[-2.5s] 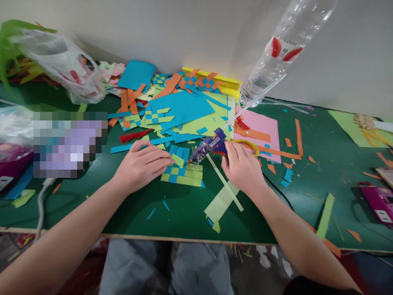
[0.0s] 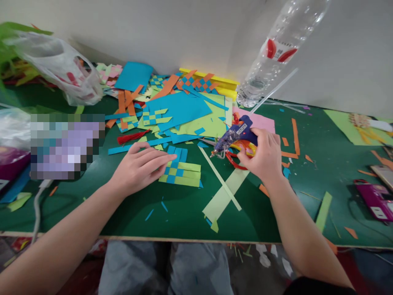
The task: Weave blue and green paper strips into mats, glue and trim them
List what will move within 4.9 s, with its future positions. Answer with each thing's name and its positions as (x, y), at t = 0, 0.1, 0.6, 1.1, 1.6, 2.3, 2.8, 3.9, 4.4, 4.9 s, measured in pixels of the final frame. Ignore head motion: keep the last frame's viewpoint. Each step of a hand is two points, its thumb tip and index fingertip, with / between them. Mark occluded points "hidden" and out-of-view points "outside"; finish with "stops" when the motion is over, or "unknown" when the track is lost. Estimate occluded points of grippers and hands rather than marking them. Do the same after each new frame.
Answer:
purple hot glue gun: (238, 133) (240, 132) (267, 120) (275, 114) (266, 115) stops
scissors with red and yellow handles: (232, 152) (232, 152) (232, 152) (232, 152) (232, 152) (230, 149) (229, 148) (216, 162) (219, 162) (226, 159)
left hand: (163, 163)/(175, 158) (163, 162)/(174, 158) (164, 163)/(172, 163) (164, 164)/(171, 164) (164, 163)/(171, 163) (167, 164)/(170, 164) (171, 169)/(173, 166) stops
right hand: (243, 148)/(248, 130) (244, 148)/(249, 130) (263, 136)/(276, 123) (268, 122)/(282, 118) (263, 119)/(276, 111) (241, 157)/(236, 147) (248, 156)/(238, 142) (234, 161)/(223, 155) (238, 160)/(227, 155) (247, 157)/(234, 148)

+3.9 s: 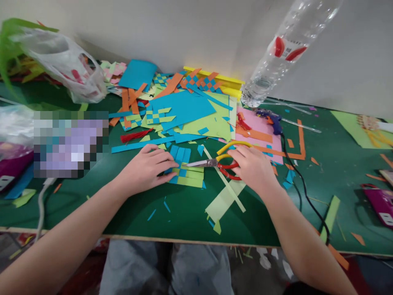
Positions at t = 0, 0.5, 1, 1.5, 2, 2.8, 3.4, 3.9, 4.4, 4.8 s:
scissors with red and yellow handles: (220, 163) (222, 163) (231, 160) (220, 162) (223, 161) (222, 161) (229, 162) (221, 163) (231, 151) (230, 148)
left hand: (174, 172)/(177, 168) (174, 171)/(177, 168) (175, 171)/(177, 167) (175, 171)/(176, 167) (174, 171)/(177, 168) (175, 172)/(176, 168) (174, 171)/(177, 168) (175, 171)/(177, 168) (171, 161)/(176, 150) (170, 158)/(173, 152)
right hand: (238, 162)/(227, 156) (242, 161)/(231, 156) (252, 158)/(238, 149) (239, 158)/(229, 154) (246, 158)/(234, 152) (244, 158)/(232, 153) (252, 160)/(237, 152) (241, 161)/(231, 157) (244, 158)/(239, 144) (243, 155)/(240, 141)

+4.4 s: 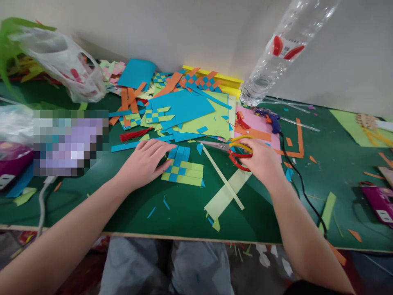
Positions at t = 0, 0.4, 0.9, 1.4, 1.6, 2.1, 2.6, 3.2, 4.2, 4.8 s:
left hand: (170, 159)/(175, 149) (169, 157)/(172, 150) (174, 172)/(175, 158) (175, 172)/(175, 148) (175, 171)/(175, 148) (175, 171)/(174, 154) (175, 170)/(174, 160) (175, 170)/(174, 156) (174, 169)/(170, 163) (174, 169)/(172, 164)
right hand: (243, 157)/(238, 143) (242, 153)/(238, 140) (193, 163)/(186, 152) (188, 159)/(181, 149) (188, 160)/(180, 151) (188, 161)/(179, 155) (189, 161)/(181, 150) (188, 162)/(179, 156) (188, 163)/(178, 159) (183, 158)/(182, 148)

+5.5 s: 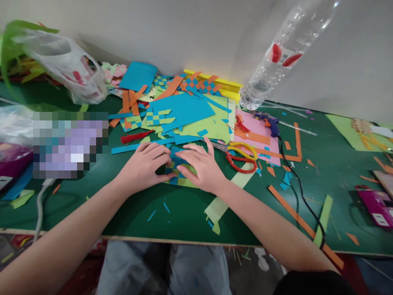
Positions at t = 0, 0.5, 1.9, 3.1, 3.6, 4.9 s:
purple hot glue gun: (270, 121) (270, 121) (270, 121) (271, 121) (271, 119) (203, 136)
left hand: (174, 171)/(167, 166) (175, 172)/(173, 166) (175, 171)/(175, 161) (171, 170)/(176, 169) (172, 172)/(176, 170) (173, 180)/(172, 180)
right hand: (178, 166)/(176, 157) (179, 166)/(180, 156) (189, 166)/(176, 156) (272, 131)/(278, 127) (275, 126)/(280, 124) (212, 149)/(215, 132)

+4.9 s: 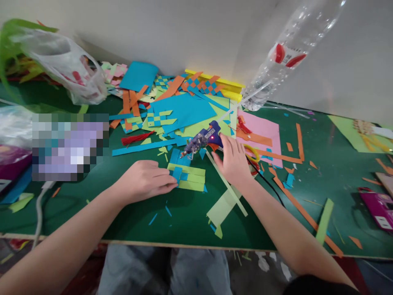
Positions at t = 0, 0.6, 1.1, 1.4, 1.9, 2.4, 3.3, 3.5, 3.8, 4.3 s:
purple hot glue gun: (205, 138) (202, 141) (201, 142) (201, 143) (202, 142) (202, 141) (202, 141) (202, 141) (205, 138) (229, 127)
right hand: (214, 151)/(218, 134) (215, 153)/(214, 135) (216, 153)/(212, 137) (216, 153)/(212, 137) (216, 152)/(213, 138) (218, 151)/(214, 137) (217, 151)/(215, 136) (216, 152)/(214, 136) (216, 152)/(216, 135) (229, 143)/(241, 125)

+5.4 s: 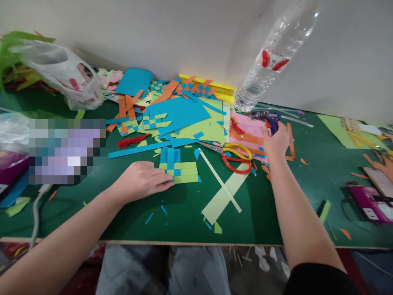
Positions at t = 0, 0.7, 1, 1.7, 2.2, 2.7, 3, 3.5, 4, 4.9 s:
purple hot glue gun: (268, 119) (260, 122) (262, 125) stops
scissors with red and yellow handles: (227, 153) (227, 153) (224, 152) (225, 151) (213, 164) (214, 164) (212, 165) (207, 164) (209, 158) (209, 163)
left hand: (172, 182)/(169, 181) (172, 184)/(170, 181) (173, 185)/(172, 180) (173, 185)/(174, 181) (173, 185)/(175, 182) stops
right hand: (264, 127)/(277, 122) (256, 126)/(256, 123) (227, 157)/(226, 150) (232, 159)/(231, 147) (223, 171)/(221, 159) (223, 170)/(222, 158) (223, 171)/(220, 159) (217, 170)/(214, 159) (219, 166)/(217, 155) (219, 170)/(217, 158)

